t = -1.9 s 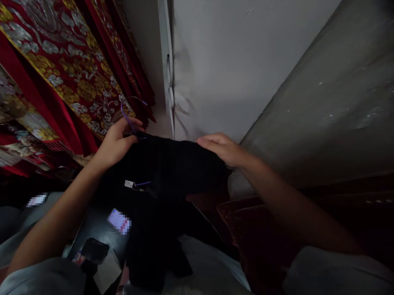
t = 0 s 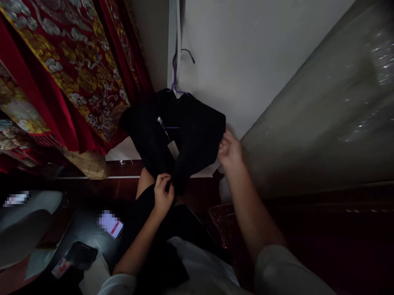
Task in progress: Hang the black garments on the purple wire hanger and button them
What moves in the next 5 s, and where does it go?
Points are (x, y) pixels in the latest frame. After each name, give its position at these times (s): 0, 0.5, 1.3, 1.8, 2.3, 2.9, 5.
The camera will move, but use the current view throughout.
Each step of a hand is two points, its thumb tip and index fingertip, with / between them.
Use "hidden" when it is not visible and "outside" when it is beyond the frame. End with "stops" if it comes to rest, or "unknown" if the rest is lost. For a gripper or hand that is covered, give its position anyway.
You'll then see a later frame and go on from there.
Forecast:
black garment: (175, 152) (179, 148) (180, 147) (178, 146) (178, 150) (185, 154) (187, 194)
left hand: (171, 183)/(175, 180) (182, 191)/(179, 185) (179, 189)/(181, 184) (181, 190)/(182, 188) (179, 192)/(181, 192) (182, 128)/(185, 117) unknown
right hand: (225, 134)/(223, 129) (173, 191)/(177, 182) (181, 187)/(183, 183) (186, 185)/(185, 183) (190, 150)/(188, 152) (197, 115)/(192, 119) (188, 193)/(195, 191)

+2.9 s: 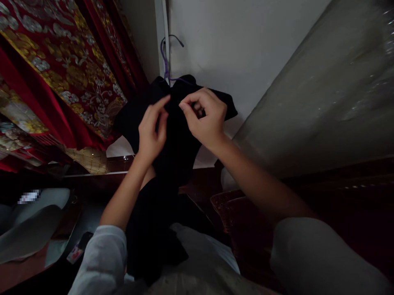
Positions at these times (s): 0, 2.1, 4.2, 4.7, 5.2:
black garment: (174, 143) (178, 182) (184, 140) (180, 136) (173, 130)
purple wire hanger: (169, 85) (169, 85) (169, 85) (163, 79) (148, 77)
right hand: (183, 105)/(180, 109) (180, 181)/(186, 178) unknown

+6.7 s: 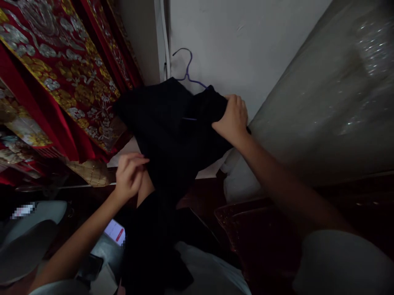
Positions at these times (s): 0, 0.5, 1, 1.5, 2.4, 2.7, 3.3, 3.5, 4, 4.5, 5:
black garment: (175, 147) (176, 155) (176, 151) (171, 149) (178, 151) (177, 150) (172, 149) (172, 149) (173, 150) (173, 149) (185, 152)
purple wire hanger: (187, 90) (177, 103) stops
left hand: (141, 167)/(148, 161) (169, 159)/(176, 142) (179, 161)/(176, 161) (182, 177)/(163, 160) (188, 181)/(187, 185) (185, 183)/(184, 189) (180, 180)/(180, 185) (179, 181)/(181, 183) (180, 182)/(183, 187) (184, 184)/(185, 180) (187, 120)/(189, 117)
right hand: (216, 121)/(221, 100) (211, 130)/(216, 109) (210, 123)/(215, 101) (179, 177)/(181, 174) (189, 180)/(189, 179) (192, 179)/(189, 181) (183, 180)/(184, 182) (181, 180)/(182, 182) (183, 179)/(185, 185) (184, 118)/(185, 126) (189, 115)/(190, 128)

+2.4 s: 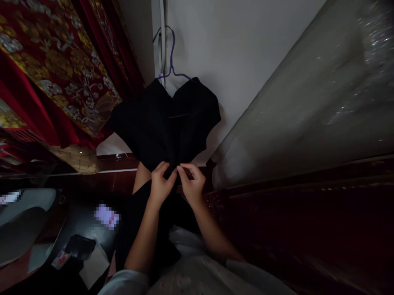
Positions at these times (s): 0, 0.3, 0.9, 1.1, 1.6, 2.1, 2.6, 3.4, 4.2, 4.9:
black garment: (169, 138) (168, 137) (163, 135) (163, 135) (164, 136) (164, 135) (175, 137) (180, 138) (157, 188) (161, 166)
left hand: (177, 168)/(176, 172) (174, 169)/(173, 176) (169, 167)/(169, 172) (168, 167)/(171, 170) (170, 169)/(172, 173) (174, 171)/(175, 167) (179, 102)/(181, 99) (129, 141)/(130, 144) (160, 149)/(169, 151) (132, 160)/(132, 162)
right hand: (179, 167)/(179, 166) (181, 166)/(179, 168) (173, 167)/(174, 168) (171, 166)/(171, 169) (172, 166)/(174, 172) (176, 101)/(177, 110) (181, 96)/(181, 111) (174, 156)/(176, 164) (159, 158)/(163, 160) (183, 110)/(192, 121)

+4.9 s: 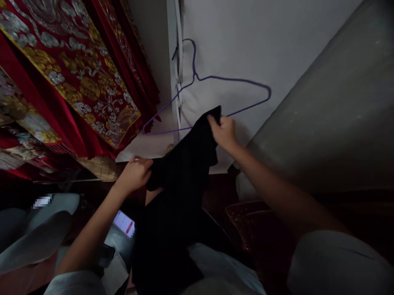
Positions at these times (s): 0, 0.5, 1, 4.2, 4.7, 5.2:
black garment: (182, 176) (192, 159) (192, 156) (181, 163) (173, 134) (190, 145)
purple wire hanger: (198, 92) (198, 92) (198, 92) (156, 121) (164, 70) (183, 96)
left hand: (151, 169)/(151, 171) (145, 122)/(157, 112) (137, 133)/(147, 130) (140, 113)/(135, 96) (174, 148)/(174, 124) (191, 170)/(186, 172)
right hand: (204, 118)/(213, 128) (221, 117)/(234, 127) (225, 111)/(240, 122) (251, 87)/(227, 95) (248, 72)/(228, 74) (259, 113)/(266, 102)

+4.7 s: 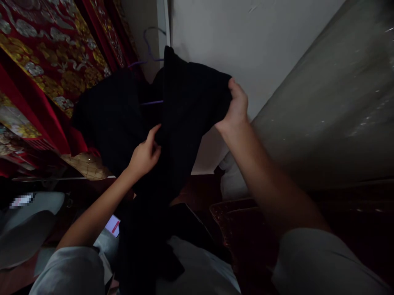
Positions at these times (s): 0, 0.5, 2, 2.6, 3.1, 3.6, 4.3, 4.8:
black garment: (160, 135) (176, 146) (171, 145) (175, 148) (174, 148) (164, 151) (176, 153) (173, 176)
purple wire hanger: (151, 72) (170, 98) (167, 98) stops
left hand: (160, 149)/(160, 125) (176, 170)/(172, 172) (171, 158)/(172, 146) (175, 114)/(174, 117) (176, 114)/(173, 117) (112, 123)/(116, 130) (151, 158)/(149, 161) (179, 153)/(184, 146)
right hand: (229, 80)/(212, 80) (238, 119)/(244, 110) (181, 101)/(183, 109) (174, 111)/(178, 121) (172, 110)/(174, 119) (173, 141)/(174, 145) (183, 164)/(186, 168) (173, 164)/(171, 150)

